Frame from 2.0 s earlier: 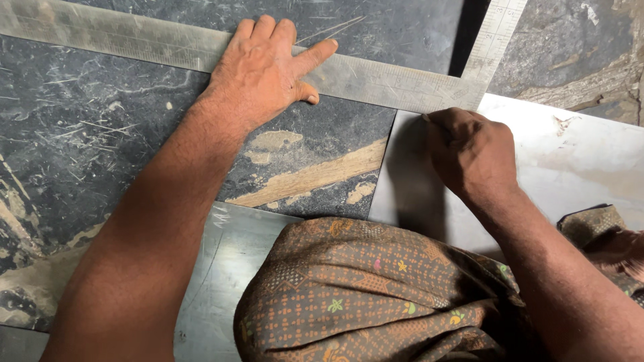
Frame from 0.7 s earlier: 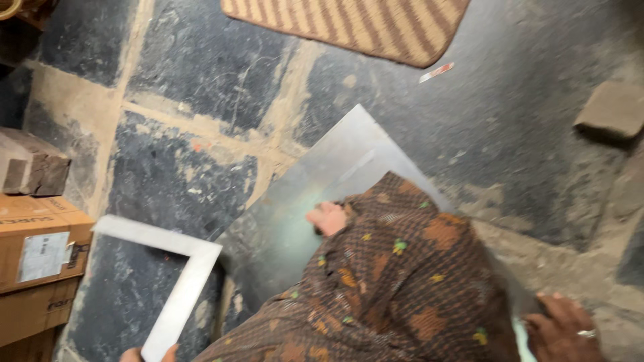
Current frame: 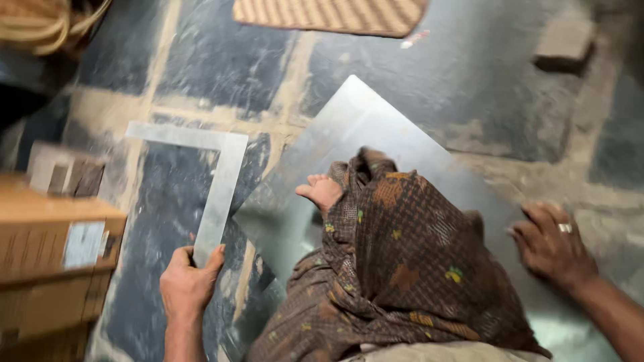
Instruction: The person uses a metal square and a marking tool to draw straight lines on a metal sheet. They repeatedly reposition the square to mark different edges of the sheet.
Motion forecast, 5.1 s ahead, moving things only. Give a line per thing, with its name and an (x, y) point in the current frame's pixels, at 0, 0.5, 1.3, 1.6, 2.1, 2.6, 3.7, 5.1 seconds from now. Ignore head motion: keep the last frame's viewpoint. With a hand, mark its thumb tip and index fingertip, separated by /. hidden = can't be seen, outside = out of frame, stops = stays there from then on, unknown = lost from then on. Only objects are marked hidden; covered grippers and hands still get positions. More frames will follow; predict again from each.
L-shaped metal square: (220, 196) (310, 209) (371, 151) (373, 151) (375, 148) (376, 148) (333, 151) (379, 154)
white chalk marking stick: (510, 231) (482, 187) (447, 129) (438, 130) (430, 130) (420, 129) (423, 126) (421, 132)
left hand: (221, 248)/(195, 254) (299, 255)/(273, 247) (346, 184)/(332, 166) (350, 186)/(336, 165) (351, 185)/(338, 163) (350, 186)/(337, 164) (316, 184)/(300, 168) (354, 189)/(340, 170)
right hand: (507, 227)/(513, 215) (512, 164)/(522, 155) (450, 130)/(450, 126) (442, 132)/(442, 126) (435, 132)/(436, 128) (424, 132)/(426, 127) (425, 128)/(427, 124) (424, 136)/(425, 131)

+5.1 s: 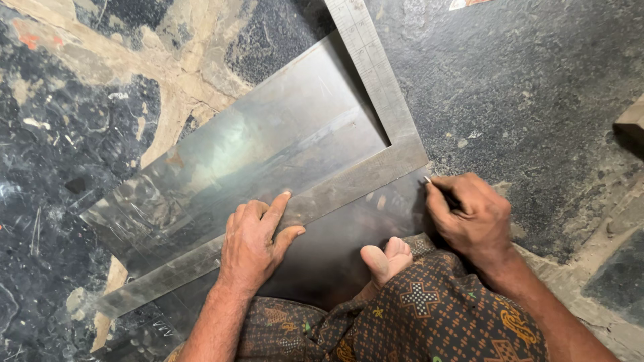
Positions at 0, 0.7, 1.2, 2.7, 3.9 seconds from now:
white chalk marking stick: (428, 180) (417, 174) (424, 184) (449, 183) (386, 193)
left hand: (303, 232)/(285, 194) (302, 232)/(286, 193) (302, 232)/(285, 193) (289, 244)/(275, 205) (289, 243)/(273, 204)
right hand: (431, 189)/(435, 181) (419, 184)/(425, 179) (424, 189)/(435, 186) (451, 192)/(459, 177) (393, 201)/(395, 191)

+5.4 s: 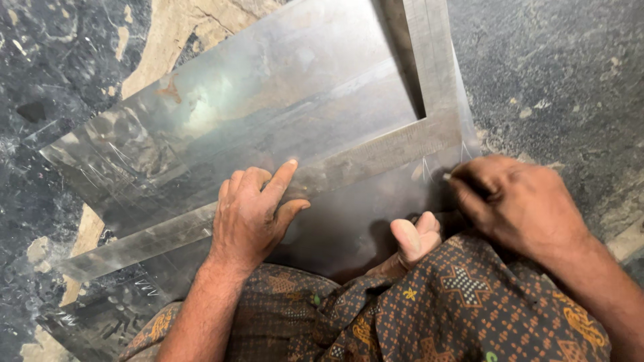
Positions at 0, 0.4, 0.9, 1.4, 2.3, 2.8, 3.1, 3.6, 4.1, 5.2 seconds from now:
L-shaped metal square: (374, 156) (334, 171) (323, 176) (330, 175) (335, 173) (336, 173) (336, 173) (332, 176) (322, 182) (301, 187)
white chalk marking stick: (447, 177) (378, 153) (403, 157) (427, 162) (428, 160) (428, 158) (392, 174) (326, 203) (310, 162) (327, 142)
left hand: (306, 208)/(292, 162) (278, 226)/(260, 180) (272, 226)/(253, 184) (271, 224)/(253, 183) (272, 224)/(254, 183) (273, 224)/(255, 183) (273, 224)/(254, 183) (274, 225)/(260, 181) (278, 225)/(258, 184) (199, 247)/(163, 219)
right hand: (448, 186)/(458, 176) (417, 204)/(380, 155) (382, 199)/(356, 173) (436, 178)/(436, 161) (435, 197)/(440, 190) (437, 179)/(440, 161) (451, 193)/(462, 187) (355, 229)/(332, 202) (330, 202)/(318, 162) (370, 184)/(344, 142)

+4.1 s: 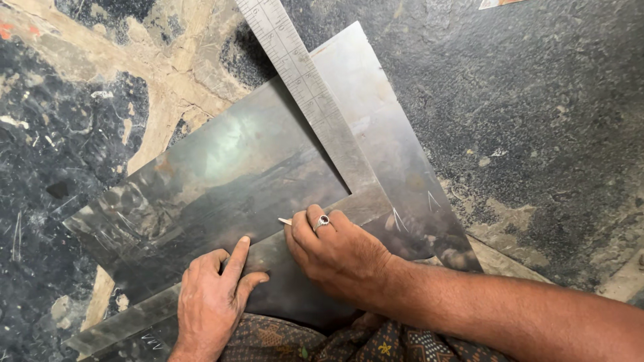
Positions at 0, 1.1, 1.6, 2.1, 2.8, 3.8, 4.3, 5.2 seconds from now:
L-shaped metal square: (302, 236) (289, 238) (250, 264) (201, 305) (192, 311) (195, 309) (195, 307) (141, 324)
white chalk marking stick: (285, 221) (307, 197) (309, 191) (199, 317) (167, 334) (174, 325) (222, 306) hidden
left hand: (265, 279)/(245, 240) (194, 302)/(162, 278) (141, 326)/(121, 305) (112, 318)/(115, 304) (118, 318)/(116, 301) (114, 318)/(116, 302) (111, 319)/(113, 304) outside/(73, 340)
right hand: (305, 258)/(292, 221) (349, 234)/(322, 196) (347, 233)/(326, 200) (200, 327)/(199, 297) (156, 338)/(173, 326) (167, 331)/(179, 316) (220, 315)/(234, 306) (209, 269)/(218, 263)

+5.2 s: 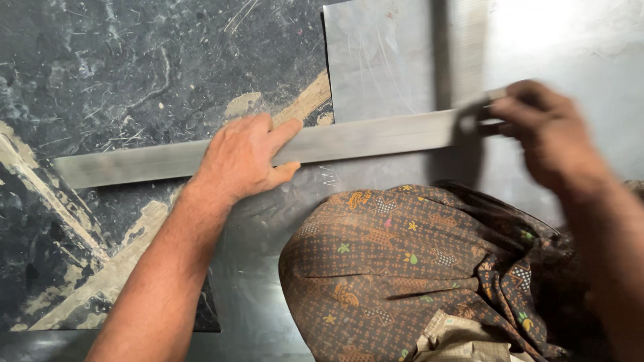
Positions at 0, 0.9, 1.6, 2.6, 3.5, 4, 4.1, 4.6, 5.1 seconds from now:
L-shaped metal square: (377, 136) (323, 149) (317, 149) (311, 151) stops
white chalk marking stick: hidden (529, 131) (397, 170) (389, 164) (375, 160) (381, 161) (382, 161) (380, 158) (369, 160)
left hand: (292, 169)/(293, 125) (276, 173)/(281, 127) stops
right hand: (497, 101)/(494, 103) (527, 139)/(524, 132) (399, 177)/(401, 175) (386, 176)/(395, 173) (366, 165)/(382, 170) (372, 186)/(388, 187) (374, 173)/(387, 172) (375, 165)/(387, 166) (363, 168)/(371, 169)

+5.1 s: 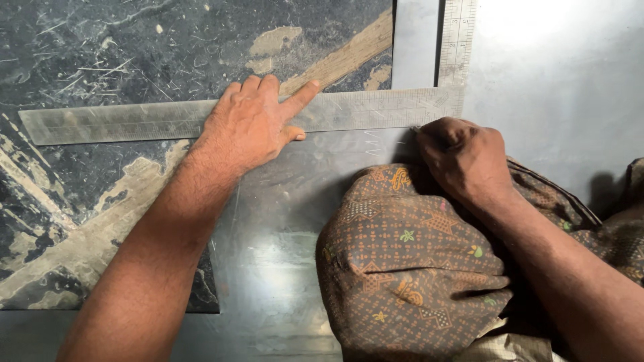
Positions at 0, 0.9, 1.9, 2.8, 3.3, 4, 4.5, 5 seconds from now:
L-shaped metal square: (362, 110) (364, 110) (361, 111) (405, 119) (449, 70) outside outside outside
white chalk marking stick: (416, 129) hidden hidden (617, 87) stops
left hand: (308, 136)/(324, 76) (310, 134)/(325, 74) (306, 135)/(323, 78) (350, 164)/(320, 120) (402, 151)/(376, 86) outside (613, 180)/(635, 115) (605, 165)/(631, 107)
right hand: (417, 137)/(423, 140) (411, 147)/(426, 151) (444, 158)/(446, 160) outside outside outside outside outside

